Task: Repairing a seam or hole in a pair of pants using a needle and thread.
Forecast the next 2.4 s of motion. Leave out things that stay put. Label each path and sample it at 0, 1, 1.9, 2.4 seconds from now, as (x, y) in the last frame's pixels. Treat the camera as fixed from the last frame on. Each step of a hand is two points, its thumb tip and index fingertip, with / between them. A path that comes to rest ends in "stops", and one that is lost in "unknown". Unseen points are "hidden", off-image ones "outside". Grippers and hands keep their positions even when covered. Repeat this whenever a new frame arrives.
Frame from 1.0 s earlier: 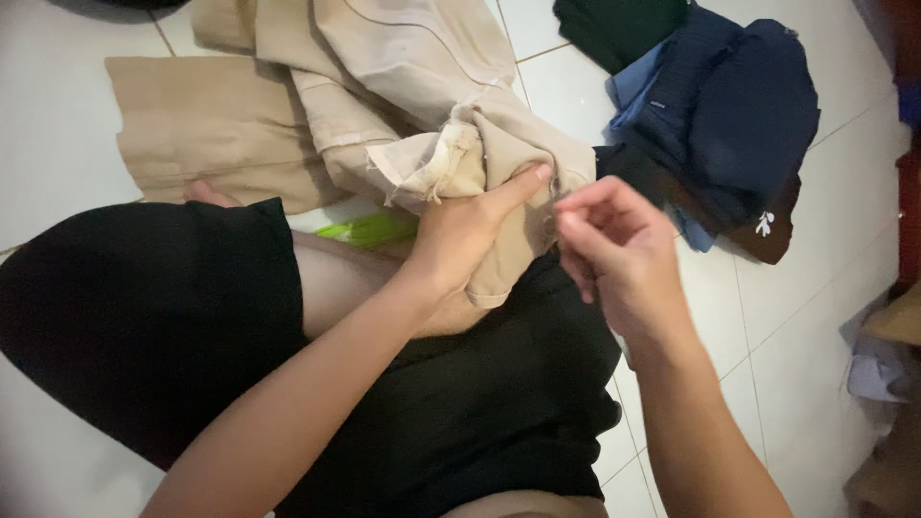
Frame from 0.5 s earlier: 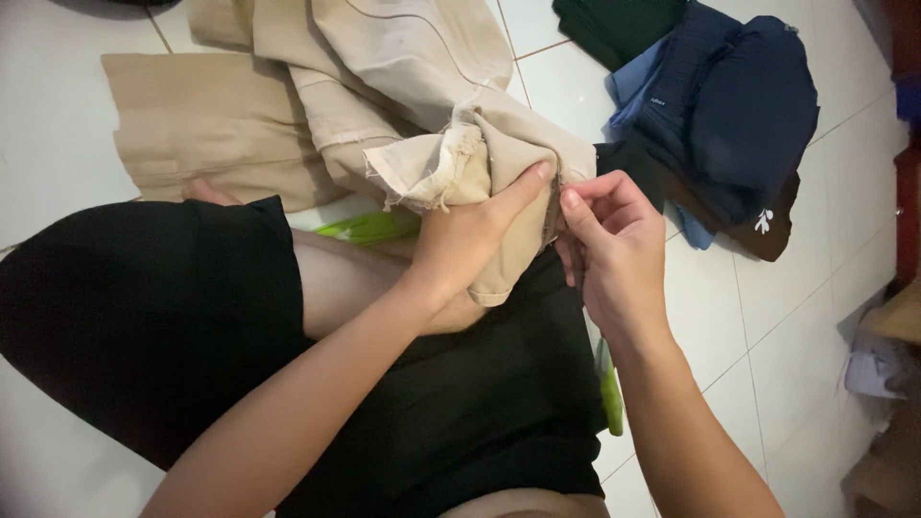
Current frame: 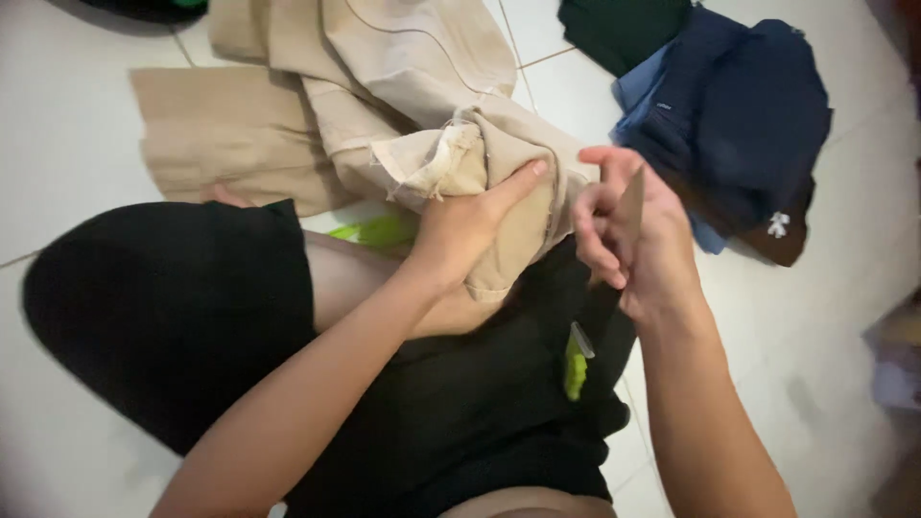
beige pants: (417, 137) (464, 199) (441, 181) (471, 166)
knife with green handle: (602, 299) (664, 320) (615, 363) hidden
left hand: (541, 167)/(537, 160) (578, 197)/(497, 178) (389, 301)/(392, 282) (537, 237)/(490, 226)
right hand: (616, 166)/(598, 173) (633, 187)/(611, 204) (566, 271)/(564, 285) (548, 304)/(548, 312)

